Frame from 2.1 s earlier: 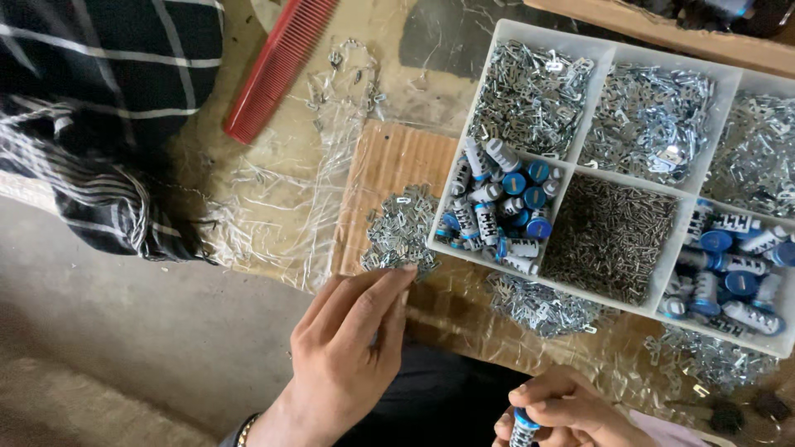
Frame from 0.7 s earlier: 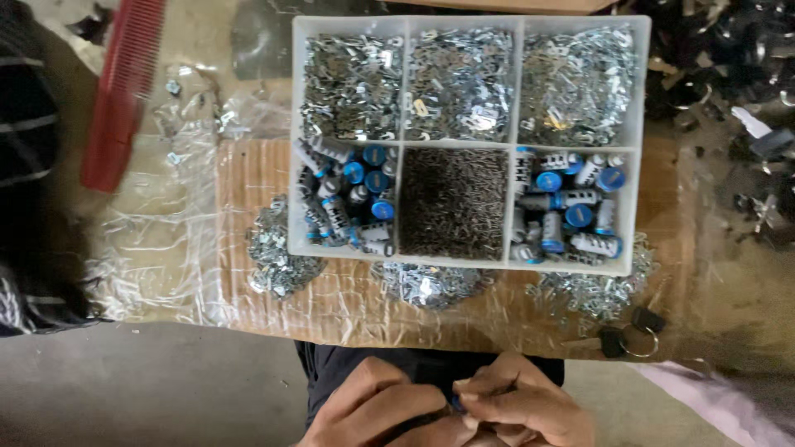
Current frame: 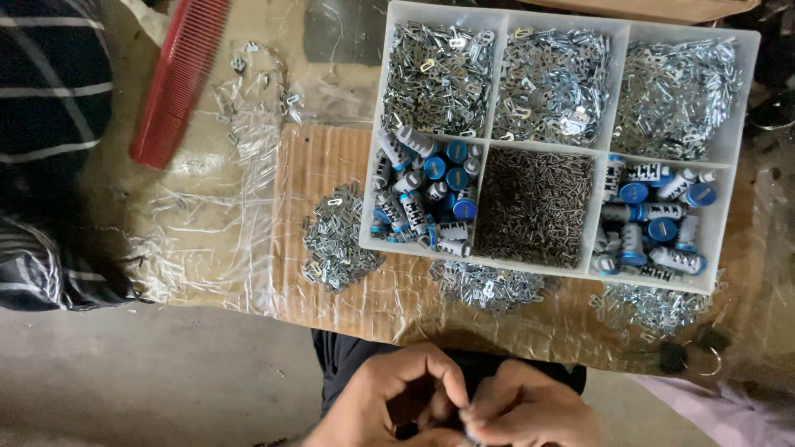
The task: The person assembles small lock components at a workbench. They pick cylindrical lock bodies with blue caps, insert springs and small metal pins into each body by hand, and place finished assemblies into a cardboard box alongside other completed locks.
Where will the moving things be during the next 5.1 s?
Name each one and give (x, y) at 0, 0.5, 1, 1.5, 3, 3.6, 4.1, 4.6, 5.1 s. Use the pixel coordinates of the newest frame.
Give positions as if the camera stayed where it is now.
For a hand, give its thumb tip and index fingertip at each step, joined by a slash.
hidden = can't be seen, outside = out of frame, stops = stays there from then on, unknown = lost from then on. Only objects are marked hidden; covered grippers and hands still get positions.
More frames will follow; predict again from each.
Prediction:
grey lock cylinder with blue cap: (473, 437) (518, 399) (490, 395) (464, 424) (533, 408) (511, 408) (544, 419) (576, 431) (520, 397)
left hand: (470, 434)/(462, 402) (432, 358)/(438, 349) (476, 424)/(483, 401) (448, 440)/(452, 432) (431, 361)/(437, 323) (527, 439)/(521, 426) outside/(517, 446) (515, 397)/(527, 375) (438, 380)/(444, 380)
right hand: (478, 429)/(484, 406) (514, 426)/(527, 375) (496, 427)/(500, 385) (496, 427)/(480, 409) (533, 394)/(524, 352) (522, 432)/(524, 389) outside/(504, 419) outside/(593, 405) (516, 423)/(532, 376)

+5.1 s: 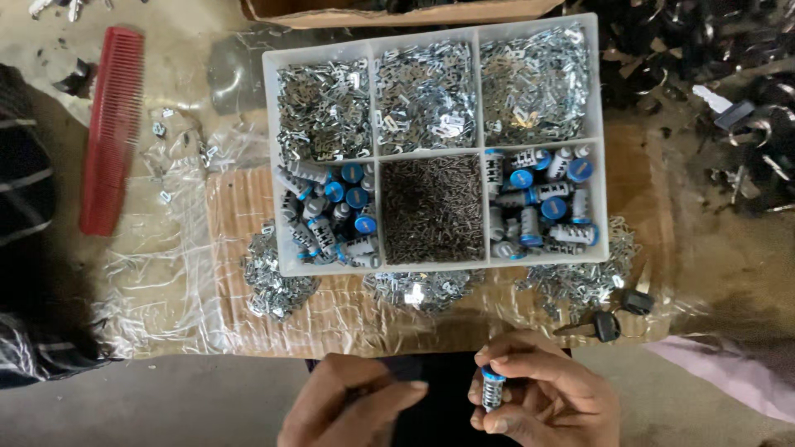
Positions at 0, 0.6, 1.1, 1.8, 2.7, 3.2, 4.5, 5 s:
grey lock cylinder with blue cap: (492, 387) (485, 382) (695, 350) (467, 364) outside outside outside hidden
pair of black-headed keys on a ring: (621, 315) (621, 315) (627, 305) (368, 366) (395, 48) outside stops
grey lock cylinder with blue cap: (493, 171) (493, 171) (493, 171) (493, 171) (493, 171) (547, 164) (498, 196) (490, 217)
left hand: (407, 385)/(409, 384) (491, 425)/(489, 406) (600, 346)/(605, 315) (418, 372)/(394, 365) (345, 185)/(287, 87) (428, 224)/(421, 215) (451, 208)/(438, 201) (455, 211)/(449, 182)
right hand: (492, 414)/(500, 365) (491, 403)/(489, 364) (713, 334)/(676, 329) (492, 374)/(487, 348) (550, 252)/(556, 219) (567, 165)/(546, 130) (502, 226)/(510, 167) (500, 238)/(510, 190)

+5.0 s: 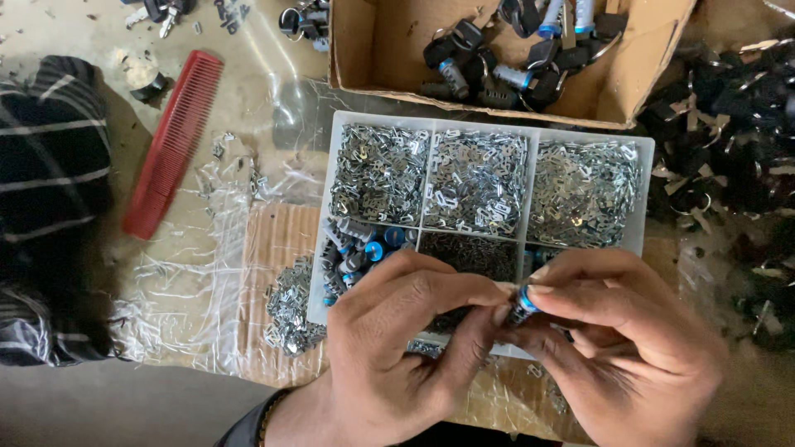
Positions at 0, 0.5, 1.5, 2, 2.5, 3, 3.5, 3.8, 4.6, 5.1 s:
grey lock cylinder with blue cap: (522, 305) (527, 291) (518, 308) (514, 307) (527, 287) (524, 297) (518, 290) (518, 300) (523, 288) (523, 303)
left hand: (493, 300)/(495, 277) (479, 292)/(475, 279) (493, 304)/(482, 287) (495, 317)/(471, 314) (478, 288)/(476, 272) (490, 309)/(484, 295) (480, 304)/(468, 291) (492, 311)/(479, 294) (477, 293)/(485, 277) (490, 294)/(475, 281)
right hand: (525, 322)/(545, 281) (527, 310)/(546, 269) (520, 329)/(544, 291) (512, 326)/(534, 294) (529, 306)/(551, 270) (528, 313)/(543, 276) (527, 312)/(534, 273) (516, 321)/(536, 288) (521, 307)/(542, 269) (518, 317)/(541, 288)

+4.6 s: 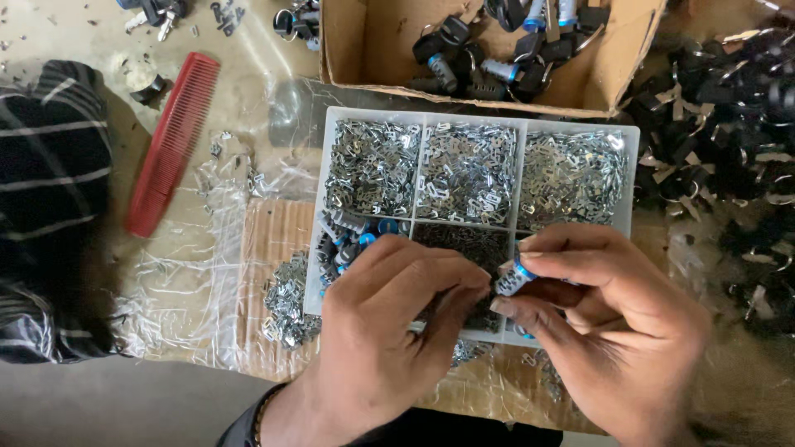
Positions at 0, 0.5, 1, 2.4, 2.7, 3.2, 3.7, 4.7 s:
grey lock cylinder with blue cap: (514, 277) (516, 291) (524, 276) (527, 290) (524, 298) outside outside (642, 378)
left hand: (469, 283)/(476, 265) (481, 283)/(466, 269) (477, 283)/(483, 256) (490, 296)/(466, 280) (504, 295)/(468, 291) (572, 346)/(581, 319) outside/(794, 150) (536, 416)/(558, 403)
right hand: (514, 297)/(533, 258) (512, 306)/(532, 277) (520, 297)/(545, 255) (524, 310)/(546, 274) (523, 318)/(550, 297) (756, 446)/outside (582, 427)/(578, 396) (645, 417)/(693, 391)

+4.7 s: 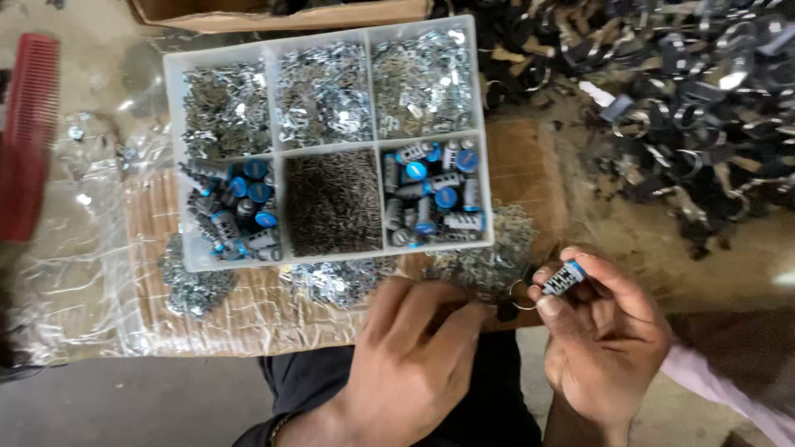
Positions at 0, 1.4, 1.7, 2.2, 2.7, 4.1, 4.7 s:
grey lock cylinder with blue cap: (563, 279) (413, 393) (409, 397) (404, 405) (398, 414) (399, 411) (500, 403)
left hand: (462, 334)/(474, 314) (359, 389)/(339, 378) (315, 426)/(315, 411) (316, 438)/(313, 421) (294, 379)/(294, 340) (370, 429)/(373, 416) (425, 354)/(435, 309)
right hand: (571, 314)/(605, 279) (419, 415)/(420, 372) (399, 408)/(394, 378) (388, 423)/(371, 400) (400, 414)/(400, 381) (412, 416)/(411, 380) (509, 424)/(515, 378)

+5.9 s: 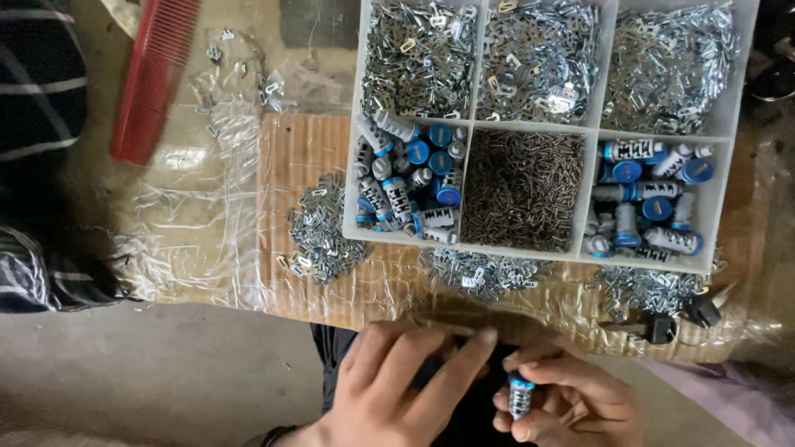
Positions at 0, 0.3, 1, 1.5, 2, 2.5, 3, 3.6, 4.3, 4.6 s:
grey lock cylinder with blue cap: (520, 395) (549, 404) (498, 387) (484, 420) (496, 392) (491, 384) (484, 388) (573, 375) (540, 368) (536, 373)
left hand: (447, 377)/(472, 333) (454, 356)/(461, 327) (418, 370)/(412, 360) (441, 427)/(465, 405) (371, 376)/(388, 331) (471, 406)/(467, 402) (463, 409)/(461, 400) (529, 202)/(517, 189) (526, 383)/(517, 365) (516, 379)/(510, 364)
right hand: (529, 420)/(532, 371) (552, 419)/(565, 366) (502, 414)/(510, 361) (493, 388)/(495, 372) (505, 415)/(504, 366) (500, 413)/(507, 363) (490, 417)/(491, 371) (577, 374)/(557, 345) (543, 407)/(551, 346) (554, 413)/(558, 361)

